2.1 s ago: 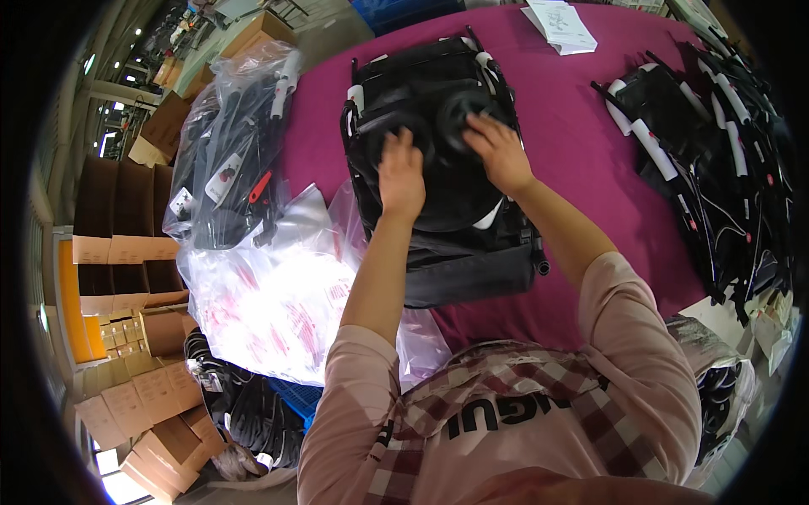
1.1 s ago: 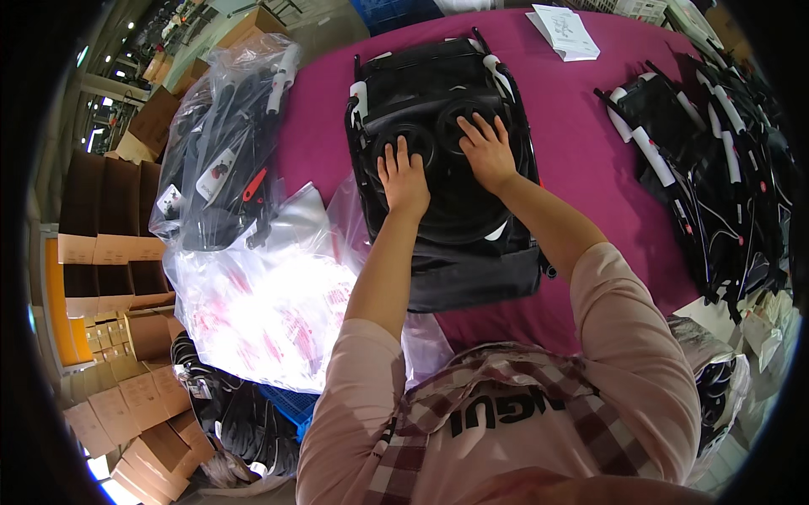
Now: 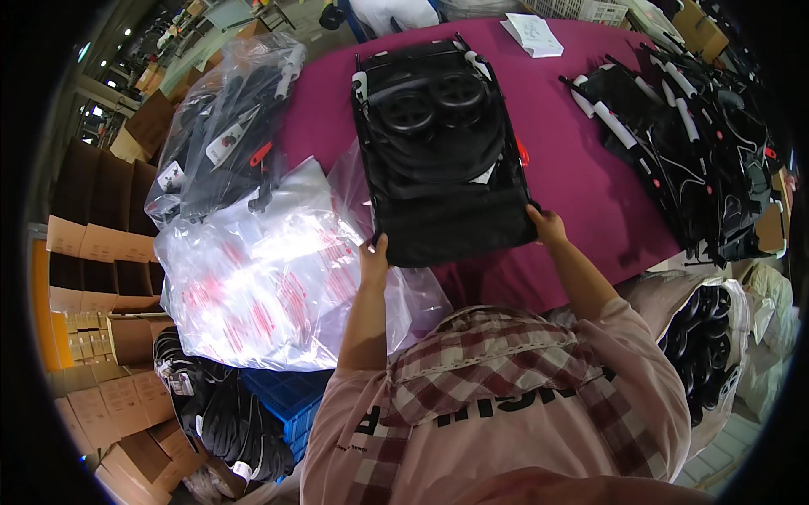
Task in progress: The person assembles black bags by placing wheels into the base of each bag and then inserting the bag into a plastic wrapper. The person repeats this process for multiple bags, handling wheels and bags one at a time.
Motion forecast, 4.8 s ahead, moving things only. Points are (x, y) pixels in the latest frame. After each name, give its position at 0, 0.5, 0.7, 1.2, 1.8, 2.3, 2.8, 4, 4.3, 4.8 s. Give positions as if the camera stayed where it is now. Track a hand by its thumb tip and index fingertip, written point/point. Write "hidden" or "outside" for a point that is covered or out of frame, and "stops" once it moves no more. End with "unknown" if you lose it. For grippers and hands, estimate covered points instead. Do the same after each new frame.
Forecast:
folded black stroller: (440, 158) (436, 152) (437, 141) (438, 125) (433, 132) stops
left hand: (388, 236)/(376, 240) (394, 253)/(396, 229) (388, 229)/(392, 217) (399, 263)/(370, 247) (404, 282)/(390, 264) (338, 295)/(318, 281) (354, 288)/(354, 286) (361, 309)/(360, 305) (379, 286)/(351, 267) (368, 301)/(359, 300)
right hand: (527, 208)/(539, 213) (534, 222)/(526, 201) (531, 206)/(527, 191) (531, 228)/(538, 221) (515, 279)/(519, 275) (481, 301)/(489, 301) (430, 277)/(432, 281) (399, 283)/(415, 289) (385, 332)/(395, 325) (391, 346)/(402, 334)

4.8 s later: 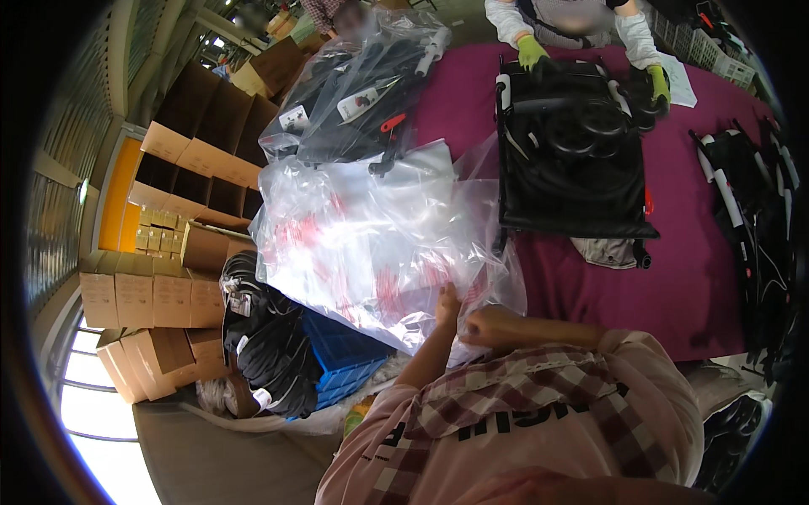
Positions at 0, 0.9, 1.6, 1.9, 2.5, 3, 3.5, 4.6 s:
clear plastic bag: (377, 255) (363, 255) (374, 250) (384, 251) (359, 262) (370, 271) (292, 294) (418, 249)
left hand: (461, 289)/(453, 284) (464, 316)/(455, 297) (468, 317)/(458, 294) (434, 322)/(424, 312) (437, 309)/(434, 294) (408, 358)/(413, 343) (324, 365)/(319, 357) (352, 312)/(336, 283)
right hand: (468, 338)/(482, 332) (447, 316)/(456, 315) (464, 304)/(476, 309) (509, 286)/(517, 287) (448, 297)/(417, 271) (492, 245)/(497, 240) (351, 263)/(351, 258) (452, 361)/(458, 345)

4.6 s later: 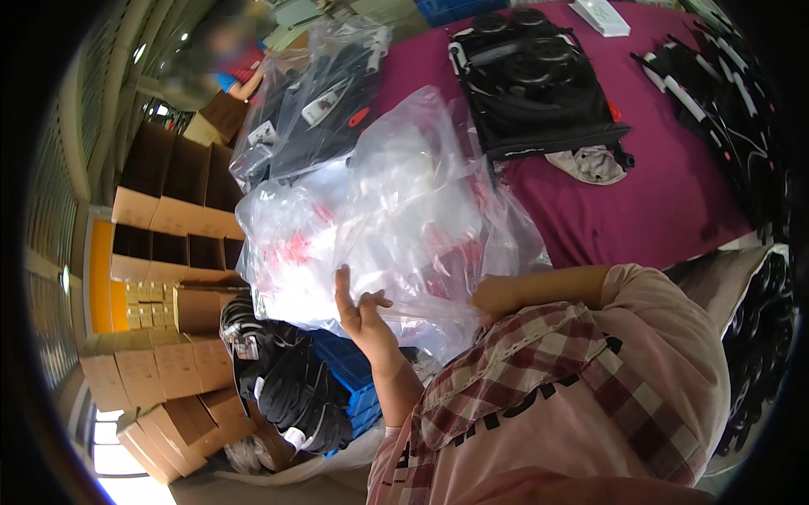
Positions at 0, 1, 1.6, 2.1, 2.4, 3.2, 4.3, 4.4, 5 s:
clear plastic bag: (411, 227) (427, 233) (429, 254) (432, 254) (432, 252) (434, 251) stops
left hand: (366, 297)/(341, 272) (359, 288)/(352, 271) (375, 298)/(374, 277) (379, 295)/(379, 275) stops
right hand: (483, 327)/(482, 310) (518, 276)/(519, 273) (516, 292)/(517, 286) (518, 293)/(520, 287) stops

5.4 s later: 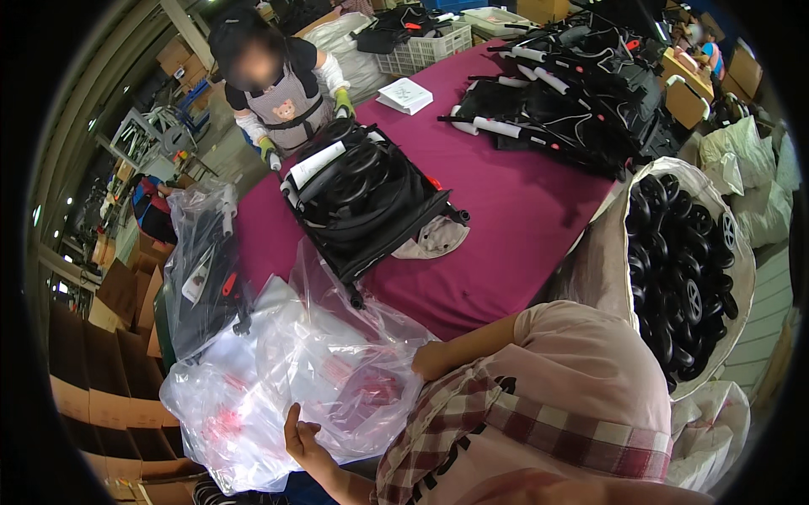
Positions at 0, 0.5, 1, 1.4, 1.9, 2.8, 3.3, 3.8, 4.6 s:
clear plastic bag: (341, 372) (341, 375) (329, 380) (331, 383) (330, 383) (323, 371) (346, 308) (362, 226) (355, 224)
left hand: (301, 425)/(296, 408) (299, 423)/(292, 405) (301, 426)/(294, 411) (302, 430)/(292, 414) (300, 431)/(293, 417) (267, 392)/(242, 373) (275, 273)/(255, 262) (272, 213)/(257, 210) (275, 185)/(260, 188)
right hand: (425, 378)/(426, 373) (425, 377)/(428, 372) (427, 374)/(431, 368) (423, 373)/(425, 368) (424, 373)/(425, 368) (426, 346)/(429, 340) (431, 298)/(432, 292) (414, 174)/(412, 181) (429, 232)/(414, 228)

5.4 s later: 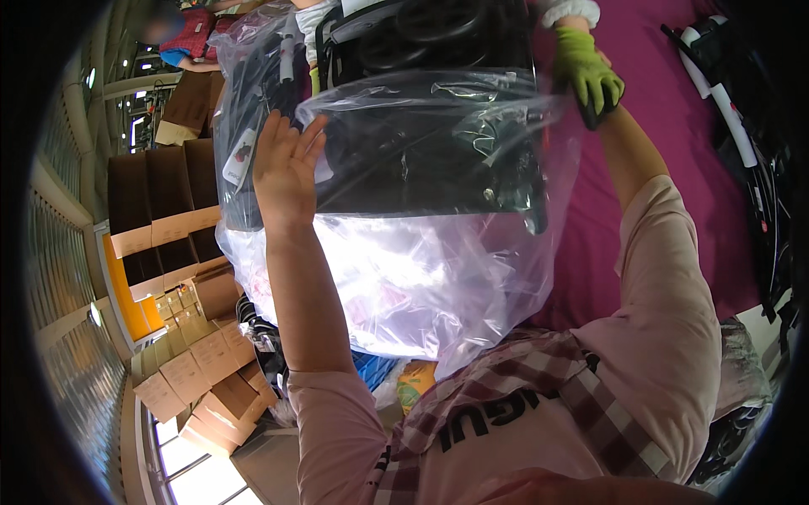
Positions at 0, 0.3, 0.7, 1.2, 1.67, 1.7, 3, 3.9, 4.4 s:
clear plastic bag: (436, 208) (377, 89) stops
folded black stroller: (746, 133) (746, 133) (746, 133) (746, 133) (753, 157) (753, 154) (772, 217) (772, 188) (772, 188)
left hand: (285, 132)/(277, 117) (342, 233)/(336, 201) (455, 306)/(463, 281) (511, 349)/(529, 330) (569, 314)/(577, 288) (570, 312)/(577, 286) (610, 317)/(619, 298) (598, 331)/(604, 311) (601, 323)/(608, 304)
right hand: (575, 72)/(583, 69) (576, 154)/(577, 149) (548, 293)/(549, 288) (566, 332)/(573, 326) (758, 218)/(772, 217) (757, 219)/(770, 218) (733, 274)/(756, 257) unknown

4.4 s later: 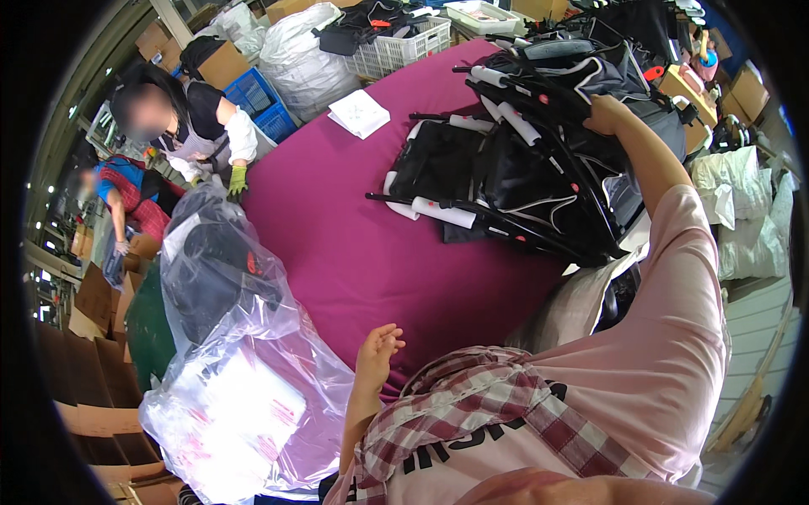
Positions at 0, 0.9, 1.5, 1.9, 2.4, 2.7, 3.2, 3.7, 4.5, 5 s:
black and grey folded stroller: (582, 101) (519, 130) (502, 176) (508, 174) (502, 175) (505, 181) (486, 167) (373, 200) (324, 299) (327, 281)
left hand: (391, 335)/(394, 325) (396, 346)/(403, 336) (473, 212)/(446, 194) (476, 217)/(452, 201) (480, 223)/(451, 201) (477, 228)/(452, 205) (446, 251)/(450, 242) (331, 325)/(338, 314) (314, 402)/(318, 400) (360, 447)/(358, 447)
right hand: (587, 125)/(593, 111) (512, 227)/(515, 201) (596, 143)/(617, 147) (605, 105)/(606, 113) (582, 86)/(572, 102) (571, 104)/(564, 116) (539, 81)/(533, 84) (366, 123)/(369, 117) (425, 319)/(426, 297) (412, 309)/(419, 302)

